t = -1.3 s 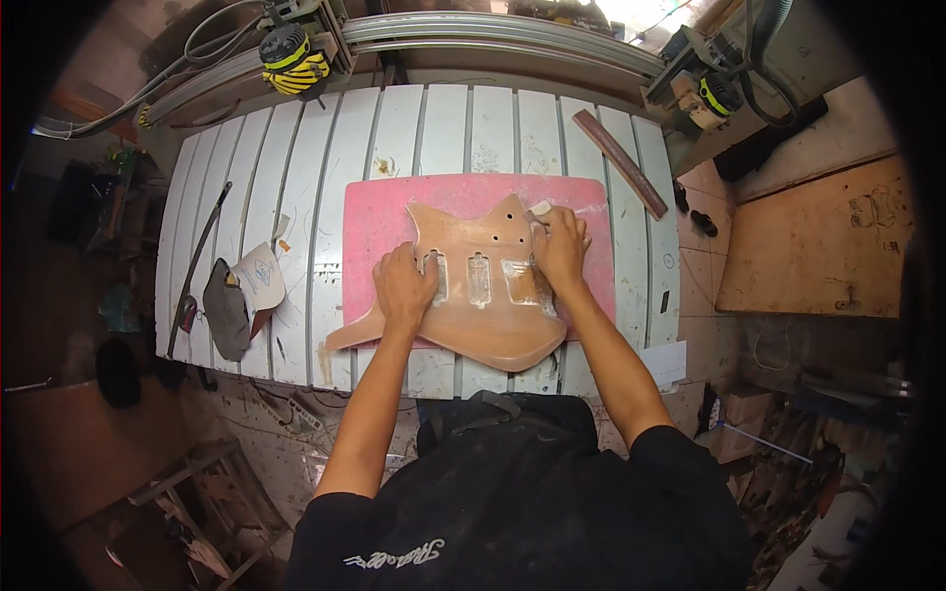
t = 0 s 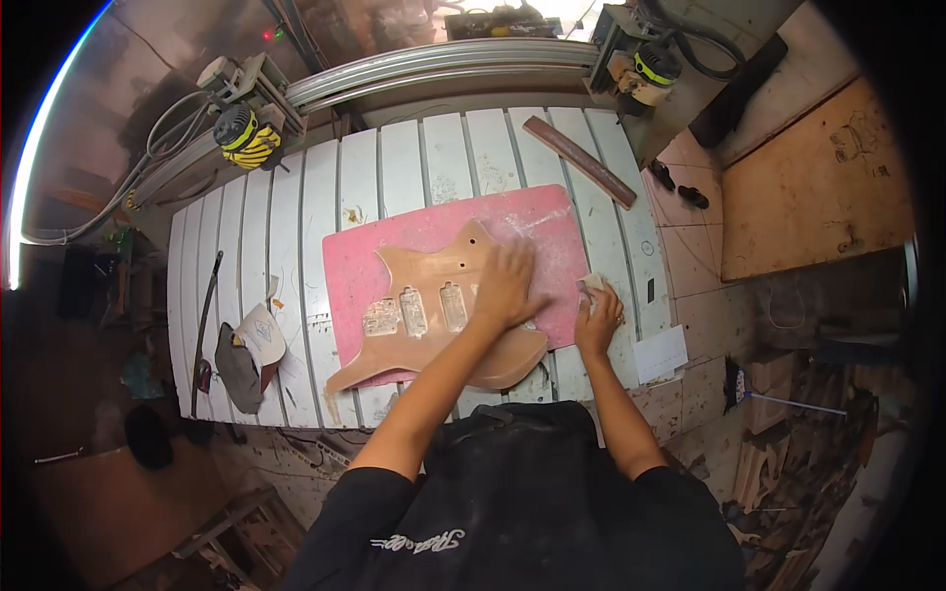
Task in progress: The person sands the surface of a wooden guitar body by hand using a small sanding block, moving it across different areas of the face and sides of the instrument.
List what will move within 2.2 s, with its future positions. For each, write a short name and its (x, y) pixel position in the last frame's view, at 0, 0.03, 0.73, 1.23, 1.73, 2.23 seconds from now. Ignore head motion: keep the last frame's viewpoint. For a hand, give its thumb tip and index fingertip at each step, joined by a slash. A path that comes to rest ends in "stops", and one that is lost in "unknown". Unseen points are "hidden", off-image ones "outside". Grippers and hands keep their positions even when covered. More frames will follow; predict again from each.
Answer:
wooden guitar body: (446, 318) (446, 318) (446, 318) (453, 312) (459, 324) (462, 375)
small sanding block: (593, 285) (591, 283) (596, 283) (586, 283) (564, 300) (569, 286)
left hand: (542, 287)/(514, 238) (544, 293)/(521, 242) (399, 339)/(375, 312) (350, 377)/(329, 365) (342, 389)/(316, 386) (427, 524)/(360, 477)
right hand: (582, 300)/(590, 288) (582, 299)/(590, 287) (583, 294)/(592, 283) (579, 288)/(588, 281) (572, 293)/(562, 290) (579, 278)/(560, 279)

